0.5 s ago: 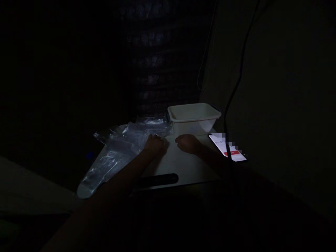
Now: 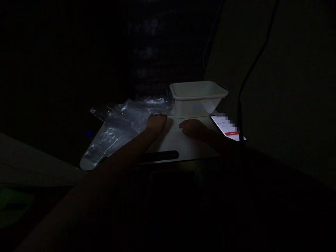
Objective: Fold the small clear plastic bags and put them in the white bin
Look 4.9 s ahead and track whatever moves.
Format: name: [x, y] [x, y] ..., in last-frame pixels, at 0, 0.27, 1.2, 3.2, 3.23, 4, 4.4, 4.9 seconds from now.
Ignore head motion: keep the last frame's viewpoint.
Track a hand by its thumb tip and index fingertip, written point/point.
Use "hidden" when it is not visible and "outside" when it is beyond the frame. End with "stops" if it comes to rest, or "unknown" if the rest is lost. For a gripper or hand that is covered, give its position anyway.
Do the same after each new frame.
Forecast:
small clear plastic bag: hidden [179, 124] [192, 126] [191, 125] [191, 126] [194, 121] stops
left hand: [164, 122]/[163, 122] [176, 121]/[176, 120] [189, 126]/[190, 124] [186, 119]/[188, 117] [186, 120]/[188, 117] [189, 115]/[192, 115] [186, 119]/[185, 118] [178, 111]/[176, 113]
right hand: [184, 129]/[180, 128] [186, 126]/[180, 115] [196, 121]/[192, 123] [200, 113]/[190, 123] unknown

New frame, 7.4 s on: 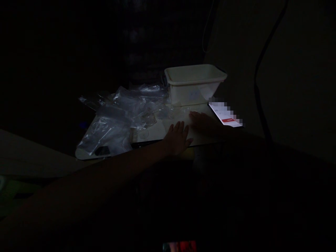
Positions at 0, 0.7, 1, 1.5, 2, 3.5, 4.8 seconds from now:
small clear plastic bag: [185, 120] [184, 120] [184, 121] [185, 120] [184, 121] [183, 123] [181, 126]
left hand: [193, 140]/[188, 127] [193, 141]/[188, 127] [193, 141]/[188, 128] [194, 142]/[189, 128] [194, 142]/[189, 129] [181, 129]/[181, 121] [169, 118]/[167, 113]
right hand: [192, 126]/[189, 117] [189, 122]/[186, 113] [189, 120]/[185, 114] [192, 118]/[190, 110] [190, 123]/[186, 114] [192, 124]/[188, 116] [187, 123]/[181, 116]

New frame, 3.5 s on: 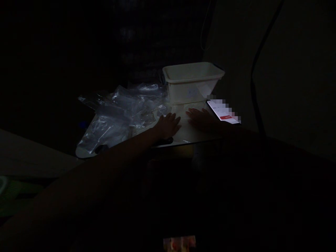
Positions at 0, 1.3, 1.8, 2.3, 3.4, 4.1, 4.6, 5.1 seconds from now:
small clear plastic bag: [182, 120] [179, 124] [180, 126] [183, 122] [182, 123] [184, 126] stops
left hand: [180, 127]/[180, 119] [167, 116]/[166, 111] [177, 127]/[176, 118] [190, 138]/[190, 125] [179, 138]/[174, 137] [181, 143]/[182, 128] [179, 152]/[181, 135] [180, 153]/[182, 137]
right hand: [190, 122]/[186, 114] [185, 120]/[179, 114] [184, 115]/[178, 116] [185, 110]/[183, 112] [187, 112]/[184, 108] [179, 115]/[181, 103] [176, 117]/[180, 103] [172, 116]/[178, 101]

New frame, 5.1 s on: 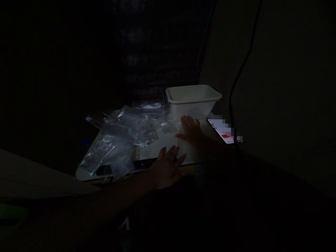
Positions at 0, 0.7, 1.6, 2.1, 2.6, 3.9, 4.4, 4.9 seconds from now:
small clear plastic bag: [187, 146] [189, 146] [189, 144] [197, 138] [202, 138] [198, 140] stops
right hand: [175, 134]/[181, 119] [180, 134]/[186, 122] [183, 127]/[187, 119] [212, 123]/[210, 126] unknown

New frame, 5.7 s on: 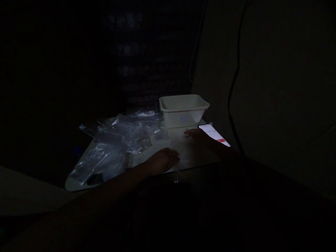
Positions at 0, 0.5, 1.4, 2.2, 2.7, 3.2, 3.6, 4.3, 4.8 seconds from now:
small clear plastic bag: [184, 149] [186, 149] [192, 144] [186, 140] [182, 141] [183, 140] [186, 141] [185, 144] [185, 145]
left hand: [177, 163]/[180, 163] [177, 165]/[184, 161] [180, 148]/[181, 153] [172, 146]/[171, 150] [170, 148]/[170, 151] [167, 144]/[167, 148] [176, 140]/[177, 134] [185, 145]/[180, 136] [185, 148]/[178, 137]
right hand: [190, 135]/[184, 135] [199, 137]/[191, 132] unknown

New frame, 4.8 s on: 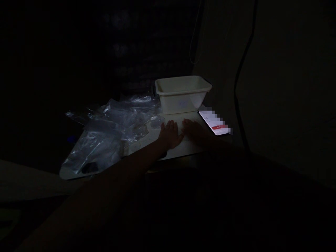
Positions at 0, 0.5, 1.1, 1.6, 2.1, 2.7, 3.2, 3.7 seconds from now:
small clear plastic bag: [183, 132] [183, 132] [182, 132] [184, 131] [189, 128] [189, 129] [188, 129] [180, 115]
right hand: [184, 133]/[181, 128] [189, 132]/[186, 127] [184, 132]/[183, 124] [189, 130]/[189, 122] [198, 120]/[197, 113] [198, 120]/[197, 113] [198, 121]/[195, 115] unknown

